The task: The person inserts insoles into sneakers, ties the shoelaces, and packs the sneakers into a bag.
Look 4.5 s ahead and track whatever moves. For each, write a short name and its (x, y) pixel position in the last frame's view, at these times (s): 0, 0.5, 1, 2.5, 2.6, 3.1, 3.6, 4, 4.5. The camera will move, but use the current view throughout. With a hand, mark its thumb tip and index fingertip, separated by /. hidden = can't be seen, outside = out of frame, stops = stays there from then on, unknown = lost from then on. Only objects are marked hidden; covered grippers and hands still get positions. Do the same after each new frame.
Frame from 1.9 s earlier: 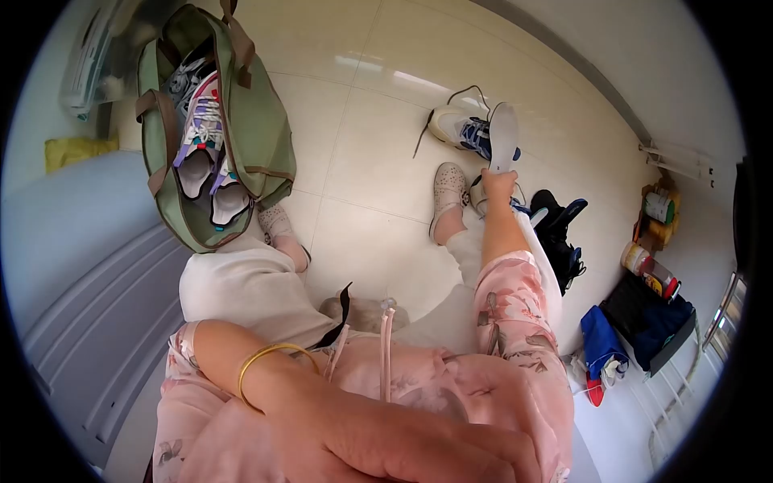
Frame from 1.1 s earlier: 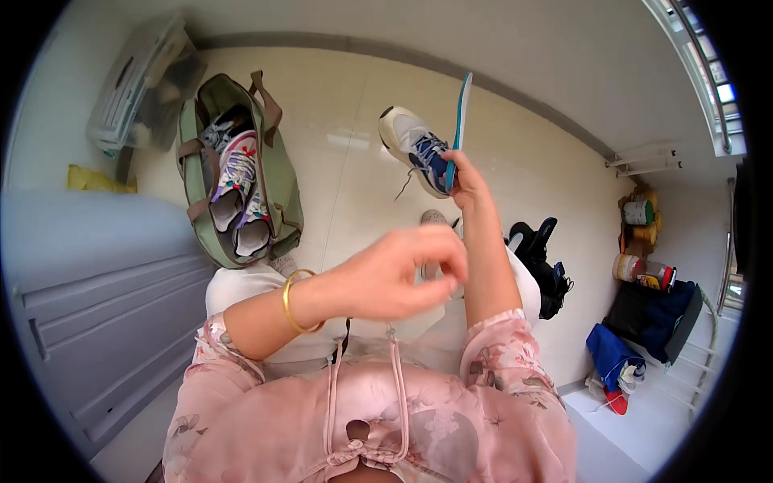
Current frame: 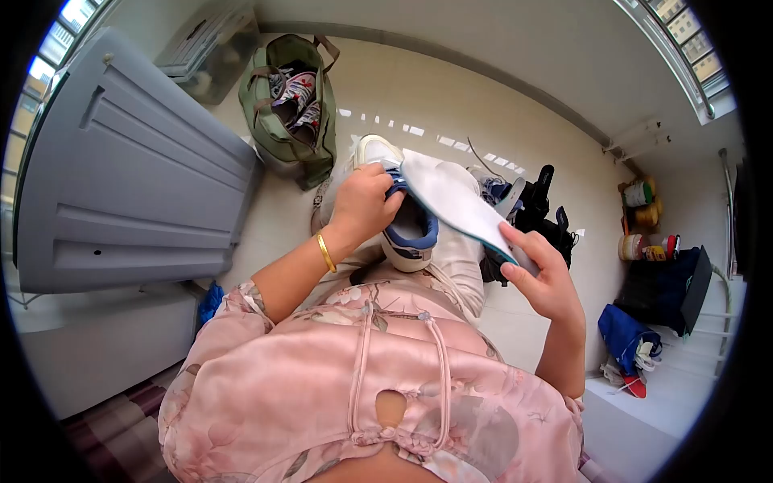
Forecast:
white and blue sneaker: (396, 199) (402, 189) (400, 183) (397, 183) (399, 184) (360, 182) stops
white and teal insole: (459, 205) (460, 229) (427, 209) (411, 222) (413, 222) (371, 214) hidden hidden hidden
left hand: (398, 194)/(389, 189) (417, 187)/(405, 186) (419, 188)/(404, 192) (410, 188)/(400, 190) (409, 187)/(398, 189) (364, 219)/(367, 195) (377, 229)/(373, 225) (379, 217)/(378, 213) (369, 236)/(365, 231)
right hand: (505, 269)/(508, 229) (495, 264)/(500, 259) (439, 238)/(442, 237) (429, 222)/(432, 221) (432, 223)/(433, 221) (395, 248)/(397, 222) (387, 251)/(400, 238) (385, 248)/(398, 240) (382, 255)/(391, 246)

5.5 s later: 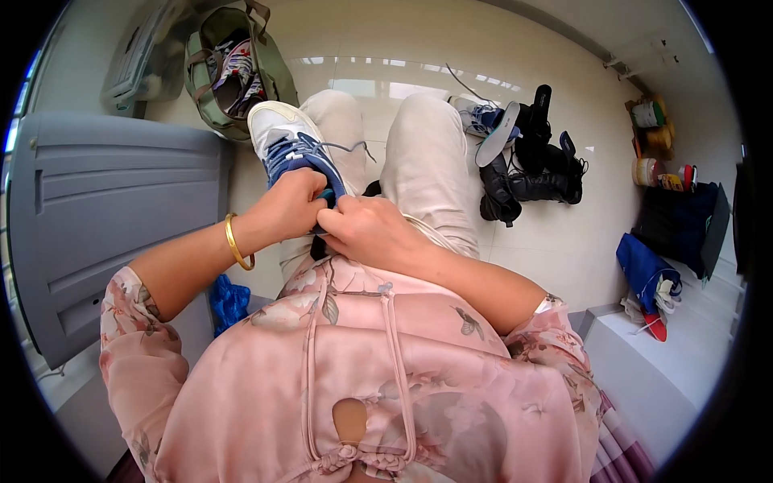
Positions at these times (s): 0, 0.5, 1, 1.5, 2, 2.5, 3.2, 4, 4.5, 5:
white and blue sneaker: (294, 152) (302, 158) (322, 150) (286, 160) (290, 152) (287, 160) (291, 118) (323, 145) (327, 146) (335, 146)
left hand: (320, 204)/(308, 202) (323, 227)/(319, 221) (320, 231)/(324, 223) (310, 223)/(311, 220) (301, 219)/(312, 216) (282, 173)/(285, 154) (319, 133)/(309, 134) (278, 83)/(287, 84) (296, 81)/(302, 80) (289, 90)/(295, 89)
right hand: (334, 229)/(341, 225) (332, 243)/(336, 238) (333, 241)/(343, 237) (319, 238)/(326, 233) (314, 240)/(329, 228) (308, 228)/(320, 216) (328, 154)/(327, 148) (342, 166)/(323, 151) (333, 161)/(312, 149) (356, 166)/(331, 151)

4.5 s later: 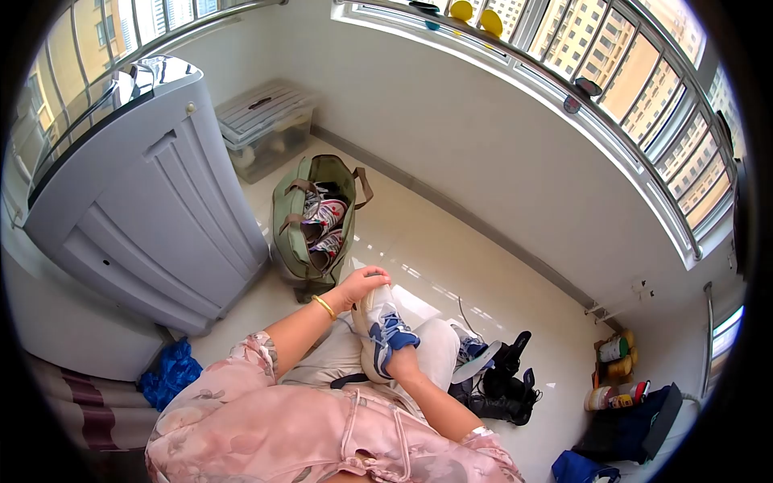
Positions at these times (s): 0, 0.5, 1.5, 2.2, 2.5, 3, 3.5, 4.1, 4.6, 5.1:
white and blue sneaker: (384, 331) (386, 332) (394, 343) (394, 341) (395, 343) (396, 339) (395, 339) (392, 341) stops
left hand: (388, 280)/(389, 280) (380, 282)/(382, 283) (404, 295)/(401, 293) (407, 295)/(405, 293) (405, 296)/(403, 294) (405, 295)/(403, 294) (398, 291)/(398, 291) (400, 292)/(400, 293) (407, 300)/(406, 299) (400, 299)/(400, 297)
right hand: (384, 342)/(376, 328) (389, 350)/(379, 333) (391, 357)/(387, 342) (391, 343)/(389, 331) (390, 344)/(388, 333) (394, 353)/(389, 334) (389, 340)/(389, 325) (387, 361)/(381, 349) (390, 393)/(395, 390) (389, 392)/(396, 388)

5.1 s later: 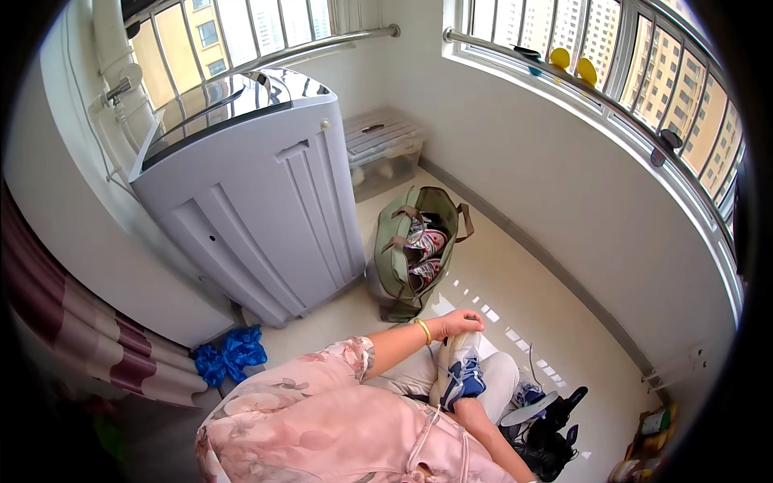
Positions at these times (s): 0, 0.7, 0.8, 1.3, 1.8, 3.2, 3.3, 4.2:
white and blue sneaker: (460, 369) (455, 370) (458, 369) (466, 363) (475, 345) (475, 357) (473, 359) (464, 351)
left hand: (482, 329)/(482, 328) (476, 318)/(478, 326) (480, 317)/(483, 326) (484, 344)/(488, 323) (460, 380)/(481, 372) (482, 358)/(480, 358) (481, 357)/(480, 357) (442, 364)/(452, 349)
right hand: (446, 414)/(454, 412) (435, 413)/(446, 410) (432, 411)/(444, 409) (428, 390)/(444, 387) (425, 400)/(441, 391) (474, 389)/(480, 382) (472, 390)/(478, 383) (494, 354)/(495, 352)

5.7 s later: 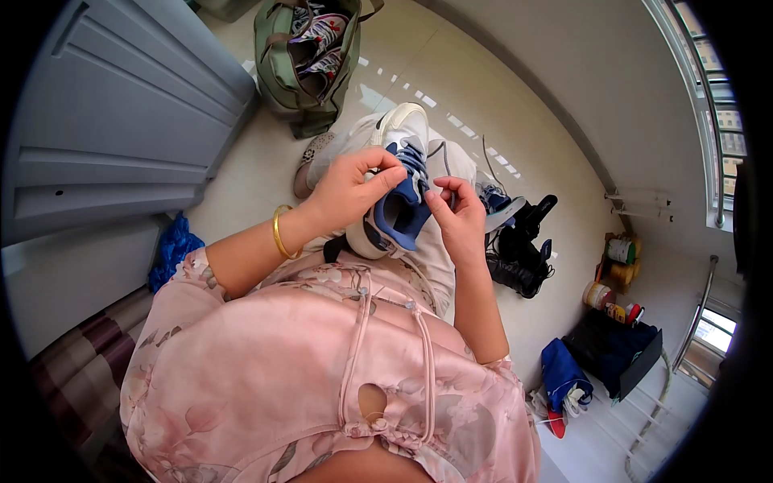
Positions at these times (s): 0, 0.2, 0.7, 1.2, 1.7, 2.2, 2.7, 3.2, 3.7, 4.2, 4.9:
white and blue sneaker: (397, 179) (394, 176) (403, 174) (394, 172) (388, 170) (390, 169) (386, 167) (383, 163) (389, 165) (402, 171) (387, 161)
left hand: (399, 173)/(396, 179) (367, 147)/(364, 141) (400, 195)/(413, 185) (370, 185)/(368, 173) (357, 173)/(359, 170) (362, 173)/(367, 172) (361, 175)/(365, 170) (356, 172)/(366, 167) (379, 185)/(384, 176) (401, 182)/(407, 172) (367, 158)/(361, 160)
right hand: (427, 198)/(435, 182) (422, 202)/(432, 187) (436, 196)/(429, 192) (462, 187)/(460, 178) (598, 187)/(598, 175) (478, 125)/(478, 114) (387, 178)/(392, 178) (381, 177)/(386, 176) (398, 187)/(401, 183) (417, 188)/(428, 183) (422, 187)/(470, 151)

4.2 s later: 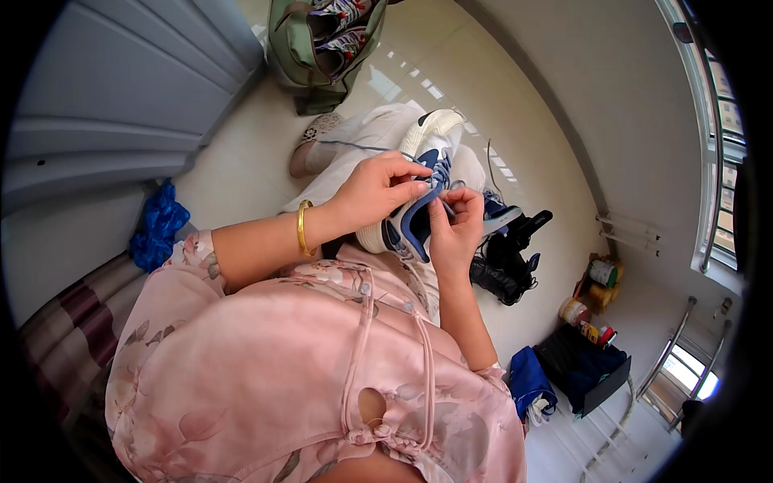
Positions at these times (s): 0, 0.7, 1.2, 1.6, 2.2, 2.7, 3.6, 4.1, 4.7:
white and blue sneaker: (420, 179) (410, 168) (412, 171) (405, 167) (417, 176) (443, 191) (393, 178) stops
left hand: (419, 191)/(426, 181) (388, 162)/(381, 162) (240, 100)/(246, 107) (210, 114)/(205, 109) (359, 164)/(350, 168) (99, 101)/(110, 149) (433, 211)/(430, 208) (426, 207)/(419, 206) (429, 208)/(419, 210)
right hand: (432, 198)/(444, 195) (438, 198)/(491, 168) (423, 215)/(466, 175) (417, 209)/(446, 170) (449, 206)/(452, 184) (449, 206)/(450, 188) (433, 198)/(423, 195) (434, 201)/(427, 192) (431, 209)/(431, 199)

